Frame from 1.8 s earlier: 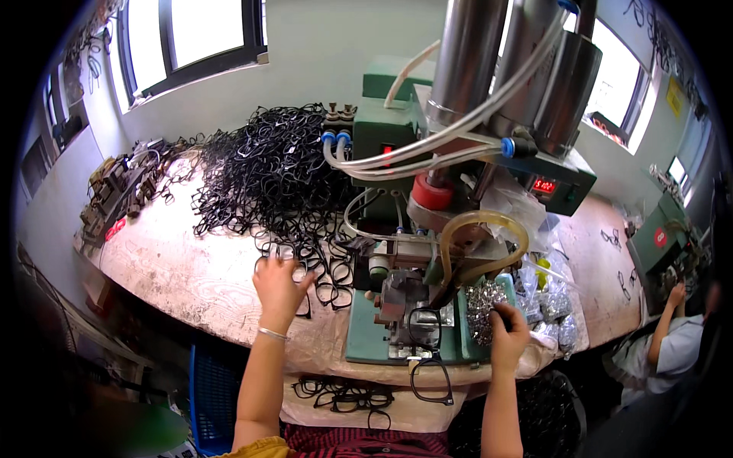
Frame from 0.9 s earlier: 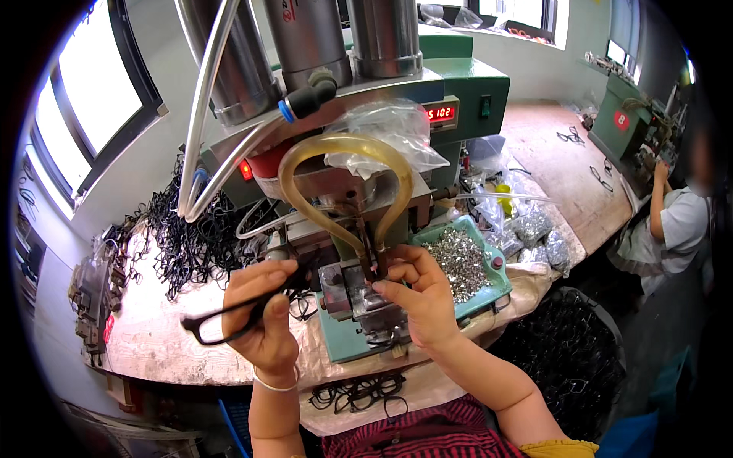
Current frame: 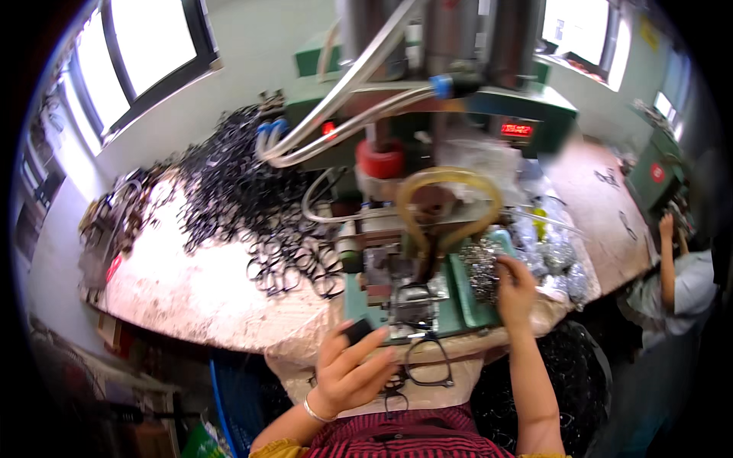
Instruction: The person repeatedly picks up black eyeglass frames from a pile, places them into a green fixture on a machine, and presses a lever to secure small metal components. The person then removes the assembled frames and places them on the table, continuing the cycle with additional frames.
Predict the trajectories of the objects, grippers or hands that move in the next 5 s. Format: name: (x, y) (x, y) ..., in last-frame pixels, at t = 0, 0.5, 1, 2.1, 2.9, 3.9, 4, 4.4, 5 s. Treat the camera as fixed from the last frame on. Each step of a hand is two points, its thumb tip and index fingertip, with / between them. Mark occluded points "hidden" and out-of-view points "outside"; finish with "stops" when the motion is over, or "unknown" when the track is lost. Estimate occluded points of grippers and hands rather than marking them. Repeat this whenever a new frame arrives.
black eyeglass frame: hidden hidden (288, 272) (420, 333) (420, 335) (420, 335) (420, 335) hidden hidden
black eyeglass frame: hidden hidden hidden hidden hidden (309, 311) (314, 317) (306, 328) (352, 333)
left hand: (382, 358)/(384, 344) (307, 286)/(310, 280) (273, 252)/(278, 243) (424, 320)/(429, 335) (239, 287)/(233, 270) (237, 286)/(281, 299) (239, 286)/(286, 297) (241, 301)/(292, 318) (382, 327)/(378, 315)
right hand: (501, 269)/(499, 261) (465, 255)/(465, 249) (476, 287)/(477, 279) (486, 279)/(489, 269) (478, 271)/(477, 263) (427, 276)/(442, 247) (425, 276)/(441, 245) (477, 275)/(482, 269) (497, 267)/(496, 260)

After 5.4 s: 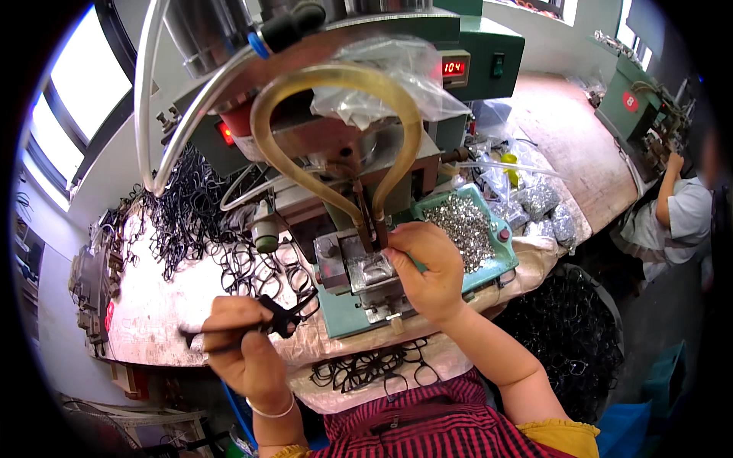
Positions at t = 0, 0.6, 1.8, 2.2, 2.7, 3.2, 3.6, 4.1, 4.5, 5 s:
black eyeglass frame: (252, 324) (356, 327) (386, 320) (386, 320) (386, 320) hidden hidden hidden hidden hidden
black eyeglass frame: (288, 276) (288, 276) (288, 276) (288, 276) (288, 276) (288, 276) (303, 279) (374, 339) (397, 317) (399, 318)
left hand: (254, 329)/(253, 310) (374, 332)/(382, 320) (316, 372)/(308, 378) (336, 384)/(331, 389) (236, 295)/(267, 297) (391, 299)/(391, 288) (295, 295)/(300, 288) (367, 310)/(395, 330) (387, 286)/(412, 306) (263, 290)/(258, 292)
right hand: (391, 249)/(391, 237) (424, 262)/(426, 215) (467, 228)/(466, 220) (469, 263)/(468, 255) (389, 253)/(402, 211) (482, 243)/(465, 237) (468, 225)/(465, 218) (471, 239)/(475, 234) (457, 241)/(459, 235) (491, 231)/(488, 223)

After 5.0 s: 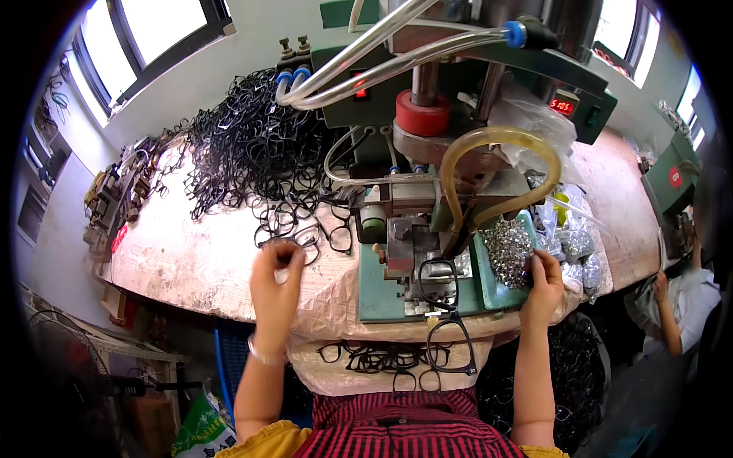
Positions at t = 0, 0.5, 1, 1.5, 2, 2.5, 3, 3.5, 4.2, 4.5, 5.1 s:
black eyeglass frame: hidden hidden (293, 251) (331, 227) (445, 314) (445, 315) (445, 315) (445, 315) hidden hidden hidden
black eyeglass frame: (340, 227) (340, 227) (340, 227) (340, 227) (340, 227) (340, 227) (313, 243) (316, 254) (447, 313) stops
left hand: (305, 256)/(299, 256) (289, 193)/(286, 199) (285, 226)/(287, 230) (361, 239)/(364, 233) (441, 321)/(454, 314) (290, 252)/(288, 245) (309, 243)/(311, 224) (310, 253)/(312, 247) (429, 327)/(448, 314) (436, 325)/(454, 314) (265, 237)/(264, 232)
right hand: (533, 257)/(531, 249) (532, 279)/(534, 271) (469, 248)/(477, 234) (451, 261)/(466, 222) (501, 245)/(506, 241) (536, 256)/(534, 248) (535, 290)/(539, 283) (458, 246)/(472, 224) (499, 259)/(504, 246) (494, 256)/(498, 249) (513, 239)/(514, 234)

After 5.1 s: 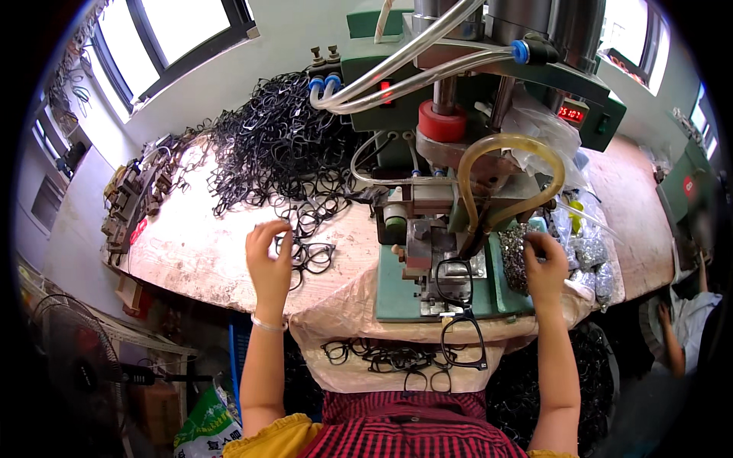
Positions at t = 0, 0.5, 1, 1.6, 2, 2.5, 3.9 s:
black eyeglass frame: (307, 255) (305, 254) (319, 258) (428, 318) (460, 318) (462, 309) hidden
left hand: (287, 235)/(286, 231) (294, 253)/(299, 242) (320, 256)/(325, 249) (452, 319)/(465, 315) (450, 334)/(466, 316) (311, 178)/(305, 175) (419, 289)/(427, 281)
right hand: (528, 246)/(529, 241) (545, 299)/(545, 291) (471, 255)/(495, 223) (510, 264)/(518, 250) (515, 262)/(517, 256) (527, 246)/(528, 239) (486, 273)/(494, 243)

